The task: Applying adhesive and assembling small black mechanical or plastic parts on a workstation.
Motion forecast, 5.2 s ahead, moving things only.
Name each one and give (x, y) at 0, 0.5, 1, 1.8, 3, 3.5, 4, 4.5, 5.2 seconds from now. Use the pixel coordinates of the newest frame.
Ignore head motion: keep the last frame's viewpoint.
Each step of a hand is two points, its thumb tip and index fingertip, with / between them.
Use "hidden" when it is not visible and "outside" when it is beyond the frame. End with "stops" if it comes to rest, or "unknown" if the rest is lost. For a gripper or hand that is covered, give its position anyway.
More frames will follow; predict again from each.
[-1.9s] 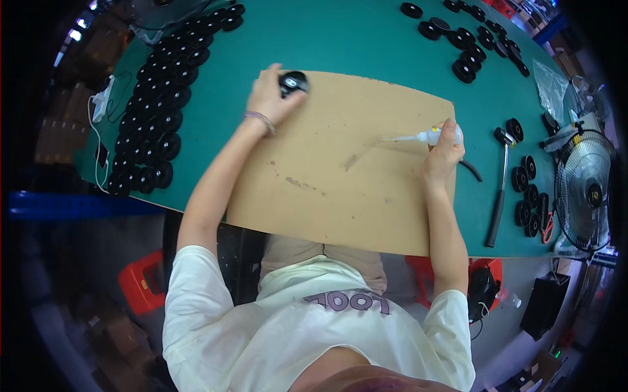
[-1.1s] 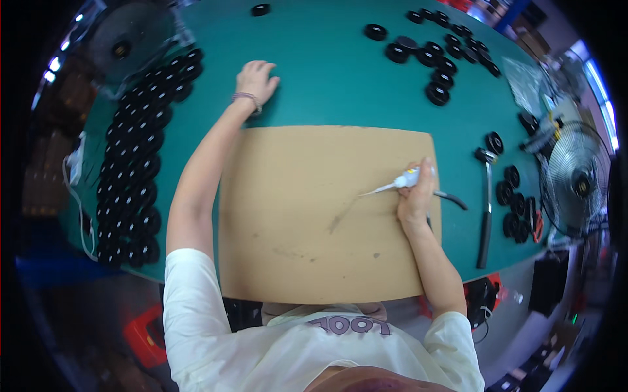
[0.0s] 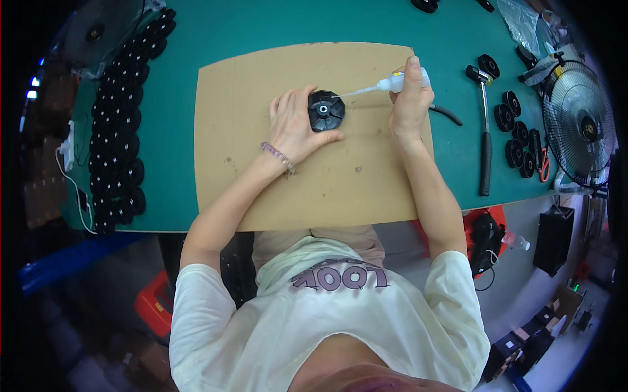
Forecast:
white glue bottle: (402, 81) (392, 84) (388, 84) (383, 94) (402, 88) (406, 84) (417, 88) (416, 90) (404, 78)
black plastic wheel: (326, 111) (323, 111) (323, 111) (323, 111) (246, 83) (156, 60) stops
black plastic wheel: outside outside outside outside outside outside outside outside (317, 112)
right hand: (415, 59)/(400, 79) (392, 63)/(387, 79) (382, 64)/(380, 78) (360, 82)/(371, 91) (406, 70)/(399, 80) (421, 65)/(405, 77) (434, 71)/(416, 84) (434, 72)/(414, 84) (420, 57)/(406, 71)

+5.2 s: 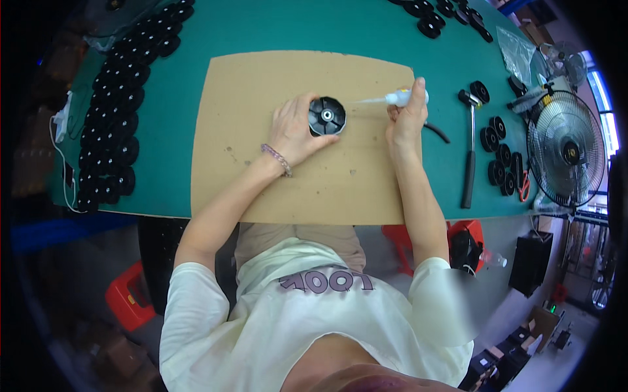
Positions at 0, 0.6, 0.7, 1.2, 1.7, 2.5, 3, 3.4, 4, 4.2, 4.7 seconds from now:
white glue bottle: (405, 98) (392, 101) (390, 100) (391, 101) (383, 114) (388, 105) (402, 106) (401, 105) (452, 113) (454, 119) (435, 112)
black plastic wheel: (327, 117) (330, 121) (329, 120) (329, 119) (329, 120) (328, 121) (303, 107) (158, 72) (161, 68) stops
black plastic wheel: (429, 28) (429, 28) (429, 28) (429, 28) (429, 28) (429, 28) (429, 28) (429, 28) (429, 28) (429, 28) (406, 63)
left hand: (332, 138)/(316, 97) (331, 139)/(318, 95) (331, 138)/(318, 95) (331, 137)/(316, 95) (332, 138)/(316, 94) (330, 139)/(315, 95) (313, 123)/(289, 81) (190, 82)/(179, 72) (382, 42)/(386, 26) (422, 50)/(422, 31) (399, 81)/(384, 65)
right hand: (422, 80)/(407, 92) (396, 82)/(387, 96) (389, 83)/(384, 96) (387, 84)/(385, 96) (365, 101)/(375, 109) (376, 90)/(381, 101) (402, 91)/(396, 100) (415, 90)/(401, 100) (477, 112)/(456, 114) (475, 119)/(456, 120) (457, 106)/(438, 112)

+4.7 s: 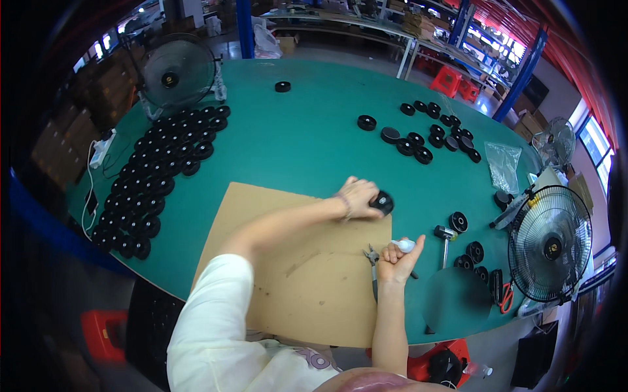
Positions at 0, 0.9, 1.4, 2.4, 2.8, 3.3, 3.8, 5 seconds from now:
white glue bottle: (404, 245) (357, 239) (358, 246) (356, 241) (353, 242) (351, 244) (347, 251) (350, 244)
black plastic wheel: (381, 203) (302, 262) (306, 266) (304, 260) (303, 258) hidden hidden (298, 253)
left hand: (378, 217)/(367, 202) (310, 276)/(308, 233) (315, 280)/(309, 238) unknown
right hand: (426, 237)/(407, 245) (371, 220)/(360, 233) (372, 227)/(360, 238) (357, 226)/(353, 237) (352, 227)/(350, 237) (345, 230)/(348, 240) (334, 241)/(342, 248) (348, 230)/(348, 239)

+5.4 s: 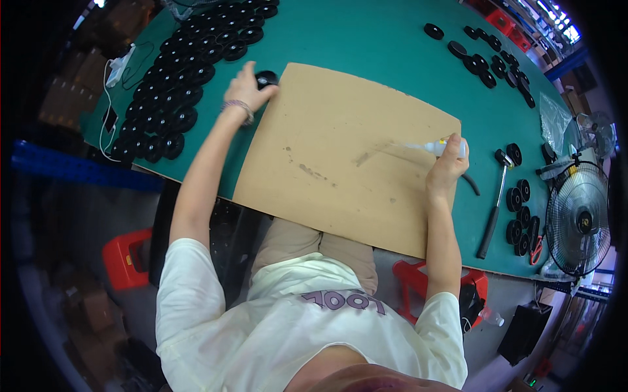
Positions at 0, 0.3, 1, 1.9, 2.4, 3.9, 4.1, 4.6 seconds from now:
white glue bottle: (446, 148) (459, 149) (371, 108) (376, 113) (378, 116) (382, 111) (383, 114) (375, 109)
black plastic wheel: (266, 81) (229, 68) stops
black plastic wheel: (456, 49) (456, 49) (456, 49) (463, 48) (447, 49) (390, 70) stops
black plastic wheel: (480, 62) (480, 62) (480, 62) (480, 62) (480, 62) (425, 66) stops
left hand: (274, 89)/(253, 63) (288, 88)/(287, 73) (377, 107)/(374, 103) (384, 115)/(378, 112) (386, 119)/(380, 116) (389, 114)/(382, 111) (391, 118)/(385, 113) (384, 111)/(379, 108)
right hand: (458, 135)/(446, 142) (472, 136)/(458, 143) (454, 96)/(459, 95) (462, 50)/(468, 47) (435, 45)/(444, 46) (416, 57)/(421, 51) (474, 66)/(488, 73) (380, 17)/(397, 16)

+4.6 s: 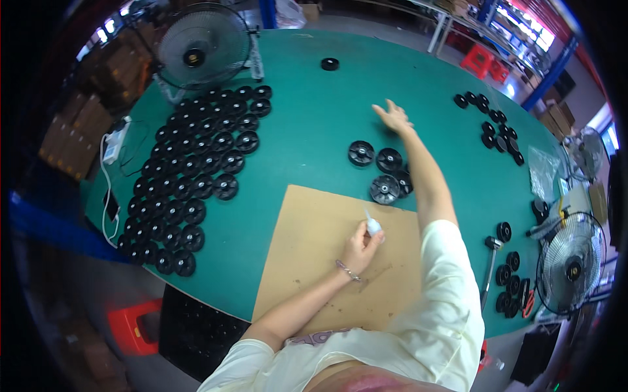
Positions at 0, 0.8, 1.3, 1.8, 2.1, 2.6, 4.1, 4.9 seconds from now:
white glue bottle: (374, 228) (330, 233) (335, 235) (341, 211) (367, 223) (409, 231) (434, 258) (371, 264)
black plastic wheel: (385, 189) (385, 189) (385, 189) (385, 189) (385, 189) (385, 189) (374, 268) (377, 260)
black plastic wheel: (330, 64) (330, 64) (341, 71) (351, 141) stops
left hand: (381, 232)/(377, 225) (337, 233)/(330, 223) (340, 236)/(333, 225) (346, 214)/(342, 210) (368, 219)/(366, 214) (369, 226)/(362, 206) (378, 278)/(370, 239) (375, 263)/(380, 253)
right hand: (376, 108)/(392, 101) (329, 91)/(337, 77) (330, 88)/(339, 81) (355, 164)/(359, 148) (382, 229)/(375, 219) (418, 227)/(411, 230) (441, 247)/(430, 254) (391, 269)/(381, 256)

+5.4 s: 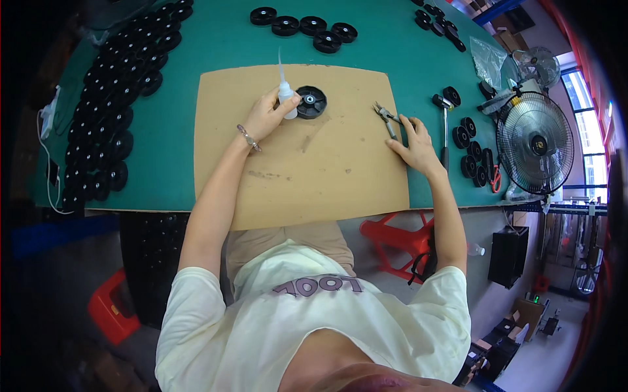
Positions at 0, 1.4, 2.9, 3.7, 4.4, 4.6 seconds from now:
white glue bottle: (287, 100) (277, 91) (289, 102) (281, 98) (278, 85) (328, 70)
black plastic wheel: (309, 102) (309, 102) (309, 102) (363, 85) (289, 125) (289, 122)
gray-handled pliers: (390, 120) (330, 108) (409, 102) stops
black-handled mallet: (446, 144) (446, 144) (403, 120) (435, 119) stops
left hand: (298, 99)/(295, 98) (281, 84)/(287, 85) (296, 100)/(297, 103) (289, 95)/(294, 97) (290, 94)/(291, 86) (305, 130)/(294, 89)
right hand: (389, 141)/(405, 115) (335, 113)/(333, 95) (401, 118)/(397, 98) (361, 97)/(380, 68) (288, 110)/(299, 85) (329, 79)/(333, 69)

